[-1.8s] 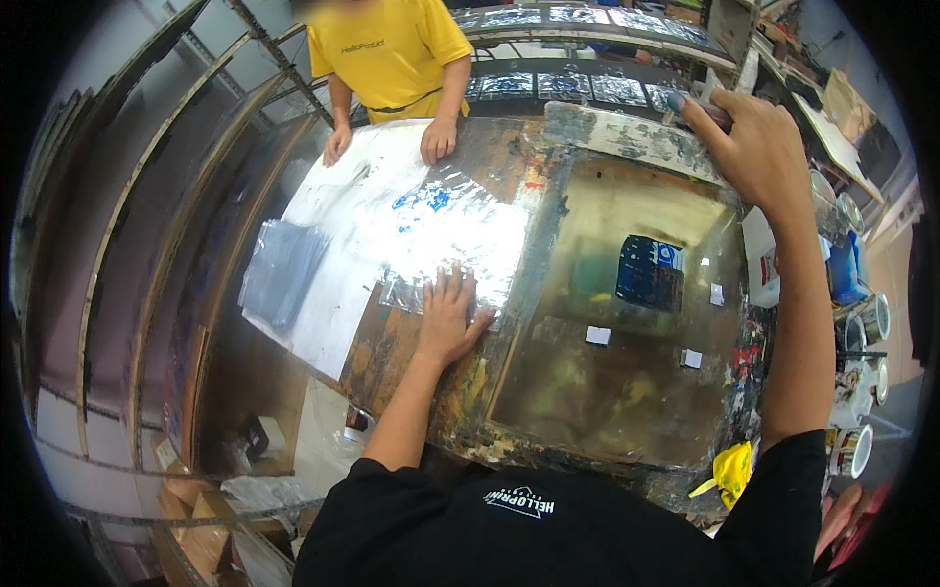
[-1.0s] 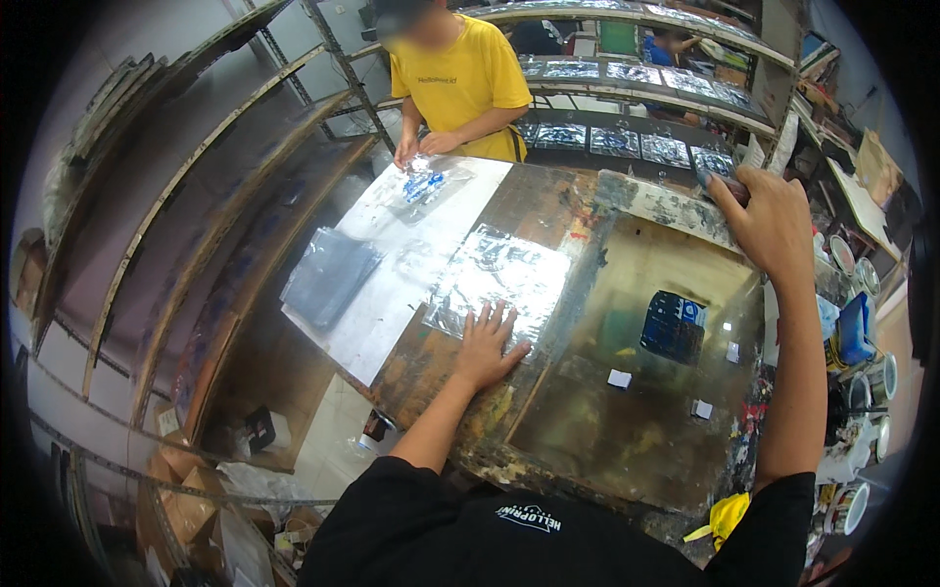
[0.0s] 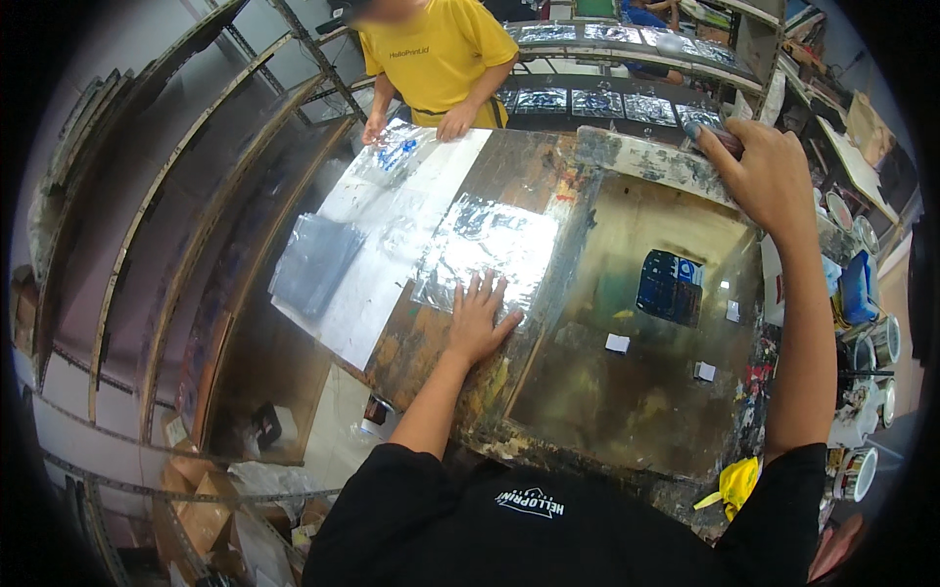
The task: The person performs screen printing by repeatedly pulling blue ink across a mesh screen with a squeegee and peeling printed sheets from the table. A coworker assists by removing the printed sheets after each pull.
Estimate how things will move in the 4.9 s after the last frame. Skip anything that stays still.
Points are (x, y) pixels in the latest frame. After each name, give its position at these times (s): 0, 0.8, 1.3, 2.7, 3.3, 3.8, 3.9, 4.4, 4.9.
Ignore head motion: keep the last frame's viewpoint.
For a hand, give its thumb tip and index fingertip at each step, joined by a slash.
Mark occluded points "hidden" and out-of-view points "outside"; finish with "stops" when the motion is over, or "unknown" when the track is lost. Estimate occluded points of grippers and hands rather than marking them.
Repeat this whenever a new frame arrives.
wooden screen printing frame with blue ink: (668, 164) (666, 160) (694, 160) (718, 178) (668, 269) stops
squeegee: (720, 138) (721, 135) (722, 122) (717, 130) (668, 323) (662, 332) (667, 313) (683, 219) (682, 215)
clear plastic sheet: (486, 257) (420, 204) (532, 231) (680, 289) hidden hidden hidden hidden hidden
left hand: (519, 313)/(502, 278) (391, 190)/(400, 196) (536, 234)/(521, 244) (673, 377)/(666, 319) (590, 359)/(566, 307) (585, 368)/(561, 319) (583, 369)/(560, 318) (587, 368)/(560, 301) (585, 352)/(552, 294)
right hand: (700, 132)/(738, 152) (701, 127)/(739, 151) (692, 110)/(732, 127) (697, 122)/(735, 159) (673, 340)/(672, 321) (658, 353)/(659, 327) (663, 331)/(663, 306) (684, 226)/(681, 207) (680, 226)/(679, 208)

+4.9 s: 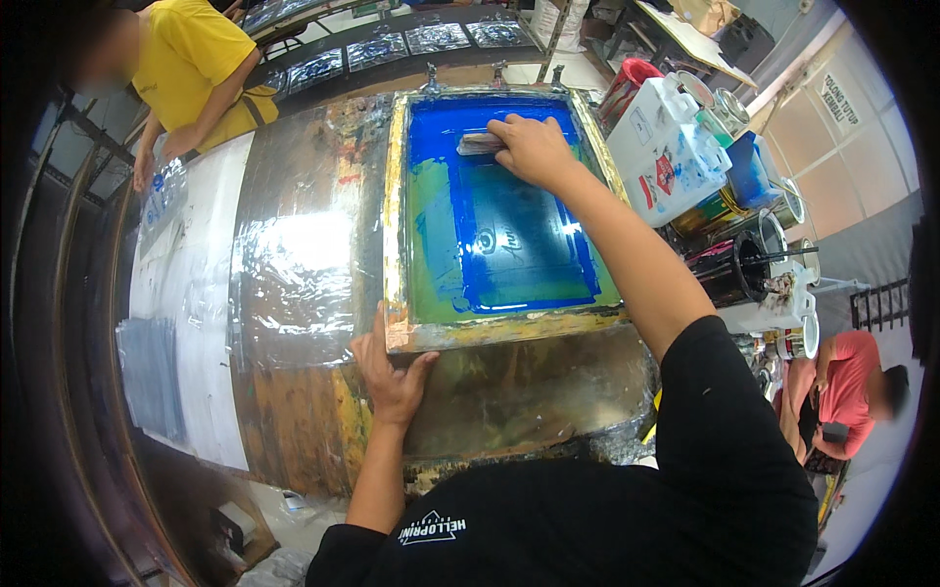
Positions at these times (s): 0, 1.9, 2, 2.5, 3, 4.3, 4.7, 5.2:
wooden screen printing frame with blue ink: (504, 213) (500, 92) (483, 87) (472, 97) (518, 126) (541, 134) (507, 214) (504, 211)
squeegee: (499, 142) (547, 27) (546, 24) (550, 30) (531, 61) (535, 64) (531, 281) (518, 279)
clear plastic sheet: hidden (341, 253) (186, 261) stops
clear plastic sheet: (294, 291) (294, 291) (294, 291) (287, 293) (304, 274) (536, 250) stops
left hand: (443, 352)/(375, 304) (241, 274)/(228, 251) (206, 269)/(196, 247) (344, 326)/(316, 287) (333, 297)/(328, 283) (464, 266)/(435, 242) (449, 342)/(397, 304) (446, 357)/(397, 317)
right hand: (500, 155)/(493, 135) (495, 21)/(575, 56) (492, 19)/(566, 32) (503, 30)/(560, 29) (485, 63)/(551, 63) (491, 77)/(564, 87) (550, 298)/(536, 281) (520, 294)/(510, 271)

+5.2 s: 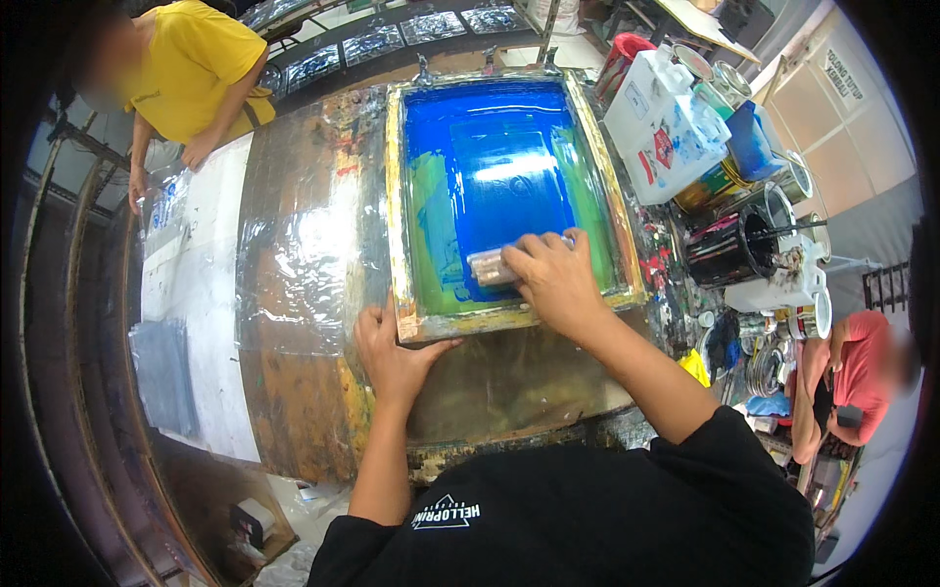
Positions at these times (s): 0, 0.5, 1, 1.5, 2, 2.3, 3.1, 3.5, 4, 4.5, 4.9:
wooden screen printing frame with blue ink: (502, 194) (502, 197) (502, 194) (528, 184) (519, 89) (521, 83) (446, 89) (441, 88) (495, 102) (523, 90) (521, 85)
squeegee: (519, 261) (491, 141) (500, 165) (527, 241) (495, 20) (495, 16) (519, 23) (513, 14) (510, 40) (494, 22) (482, 12)
clear plastic sheet: (531, 230) (531, 230) (531, 230) (531, 230) (531, 230) (523, 218) (162, 306) stops
clear plastic sheet: (294, 282) (294, 282) (294, 282) (294, 282) (294, 282) (294, 282) (294, 282) (287, 286) (306, 276) (466, 213) (517, 223)
left hand: (451, 342)/(401, 304) (452, 347)/(397, 303) (451, 336)/(381, 288) (415, 282)/(359, 244) (461, 296)/(428, 275) (418, 263)/(405, 246) (241, 272)/(211, 263) (336, 313)/(318, 290) (327, 273)/(318, 265) (533, 300)/(499, 227) (597, 332)/(562, 251)
right hand: (522, 276)/(510, 254) (496, 150)/(485, 134) (500, 180)/(493, 161) (497, 258)/(531, 206) (455, 22)/(543, 42) (452, 18)/(543, 35) (470, 25)/(547, 27) (469, 19)/(533, 15) (458, 50)/(527, 44) (448, 26)/(544, 46) (439, 18)/(532, 36)

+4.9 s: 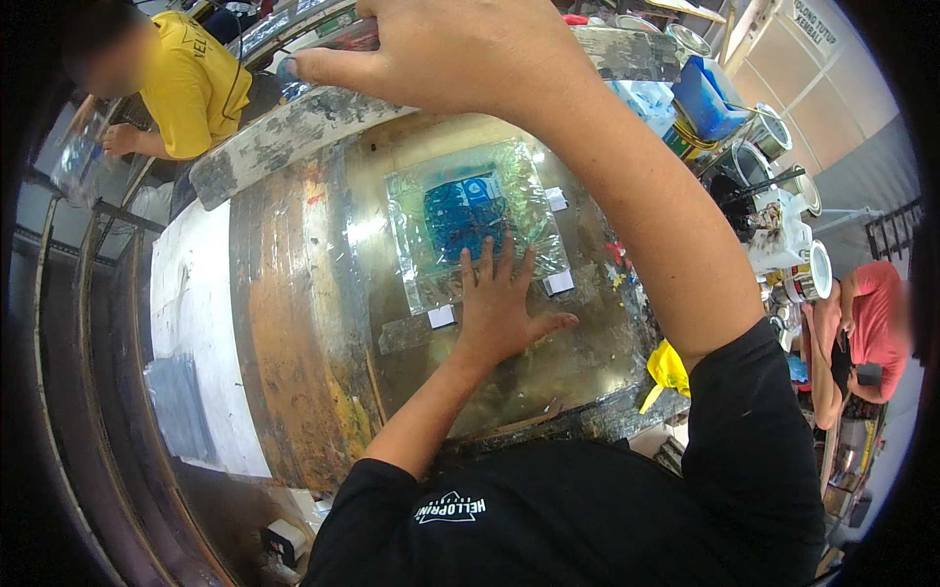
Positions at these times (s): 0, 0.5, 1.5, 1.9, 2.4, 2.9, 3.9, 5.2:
wooden screen printing frame with blue ink: (411, 100) (442, 173) (411, 148) (414, 135) (402, 143) (440, 165) (461, 200) (455, 199)
squeegee: (360, 44) (423, 159) (400, 64) (398, 53) (390, 54) (415, 105) (473, 233) (478, 270)
clear plastic sheet: (473, 225) (452, 266) stops
left hand: (572, 321)/(528, 245) (342, 276)/(313, 245) (406, 255)/(387, 228) (426, 263)/(425, 239) (324, 293)/(312, 270) (357, 265)/(329, 242) (433, 356)/(375, 312) (402, 314)/(338, 284)
right hand: (315, 66)/(421, 49) (400, 180)/(436, 132) (426, 86)/(424, 49) (412, 71)/(415, 40) (413, 71)/(422, 44) (439, 129)/(421, 92) (481, 245)/(466, 229) (461, 285)/(481, 241)

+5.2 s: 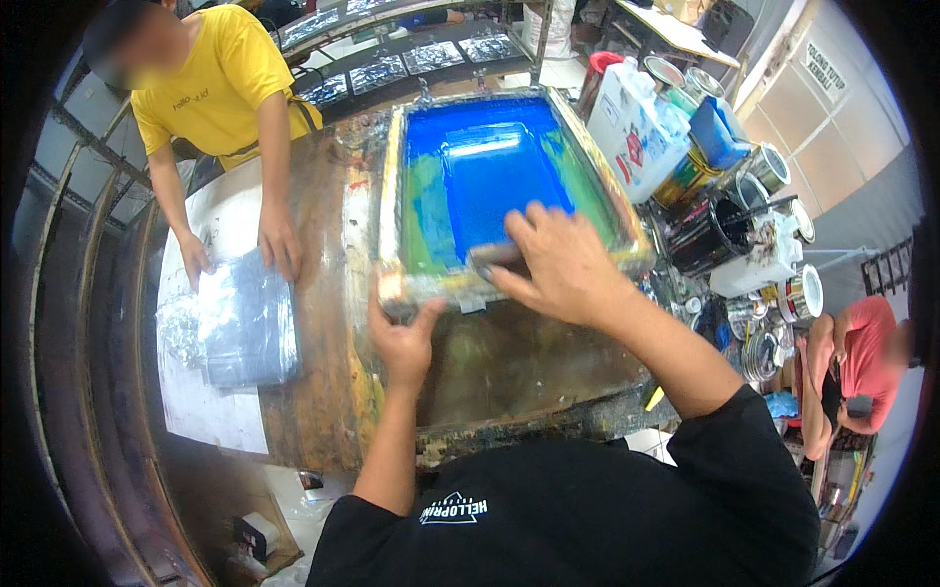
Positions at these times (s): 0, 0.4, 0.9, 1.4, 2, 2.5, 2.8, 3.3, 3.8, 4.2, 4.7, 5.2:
wooden screen printing frame with blue ink: (502, 194) (493, 128) (432, 114) (430, 105) (426, 92) (442, 114) (465, 98) (484, 92) (494, 91) (479, 85) (500, 192) (496, 201)
squeegee: (517, 257) (477, 77) (484, 61) (488, 50) (490, 35) (489, 59) (480, 49) (473, 41) (463, 36) (460, 33) (511, 240) (516, 264)
clear plastic sheet: (520, 219) (520, 219) (494, 220) (290, 206) (275, 229) (275, 229) (275, 229) (275, 229) (275, 229) hidden hidden hidden
clear plastic sheet: (247, 318) (247, 318) (247, 318) (247, 318) (247, 318) (247, 318) (271, 263) (370, 244) (510, 212) (514, 220) hidden hidden
left hand: (439, 293)/(378, 261) (452, 278)/(417, 260) (454, 276)/(438, 251) (264, 229)/(255, 219) (226, 374)/(221, 395) (266, 312)/(219, 330) (302, 296)/(283, 284) (421, 280)/(391, 252) (577, 314)/(557, 244) (574, 323)/(540, 257) (444, 301)/(412, 281) (450, 336)/(408, 308)
right hand: (501, 268)/(522, 232) (446, 89)/(500, 73) (454, 65)/(509, 58) (461, 51)/(519, 50) (459, 38)/(511, 35) (455, 67)/(504, 56) (449, 54)/(511, 49) (441, 49)/(511, 56) (428, 32)/(506, 50) (427, 35)/(507, 46) (526, 247)/(516, 222) (519, 281)/(510, 259)

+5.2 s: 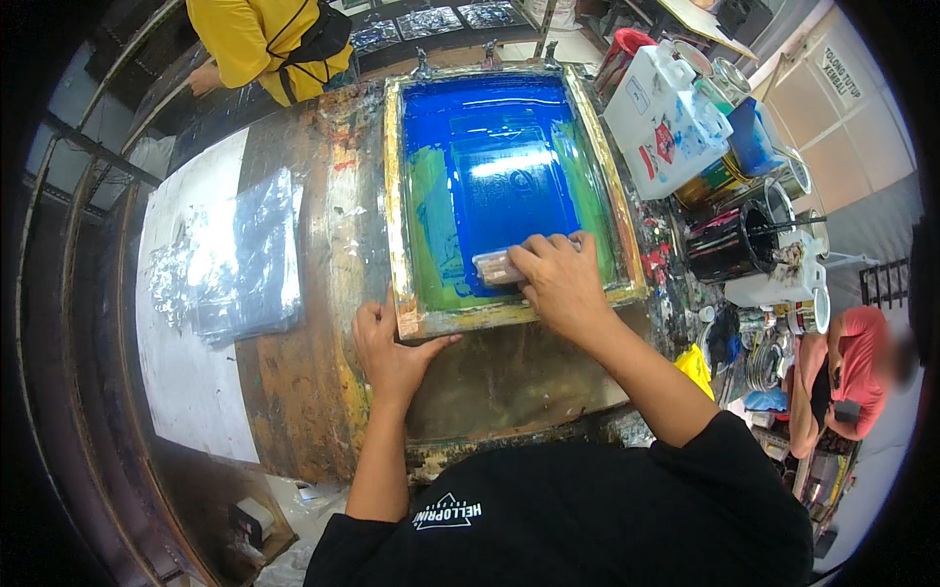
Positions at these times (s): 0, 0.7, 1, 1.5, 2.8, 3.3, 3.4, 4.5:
wooden screen printing frame with blue ink: (502, 188) (503, 192) (507, 191) (536, 167) (447, 80) (478, 74) (491, 67) (525, 139)
squeegee: (524, 261) (489, 114) (503, 163) (532, 183) (533, 6) (516, 6) outside (521, 109)
clear plastic sheet: (247, 260) (247, 260) (247, 260) (247, 260) (240, 283) (243, 275) (285, 252) (550, 252)
left hand: (448, 337)/(402, 306) (452, 343)/(378, 289) (448, 334)/(378, 286) (391, 257)/(330, 221) (292, 292)/(263, 271) (281, 264)/(275, 258) (334, 261)/(318, 256) (399, 232)/(357, 194)
right hand: (527, 280)/(518, 256) (492, 121)/(481, 102) (506, 177)/(499, 155) (489, 196)/(541, 148) (484, 3)/(545, 8) (474, 8)/(538, 9) (467, 2)/(537, 3) (476, 114)/(537, 84)

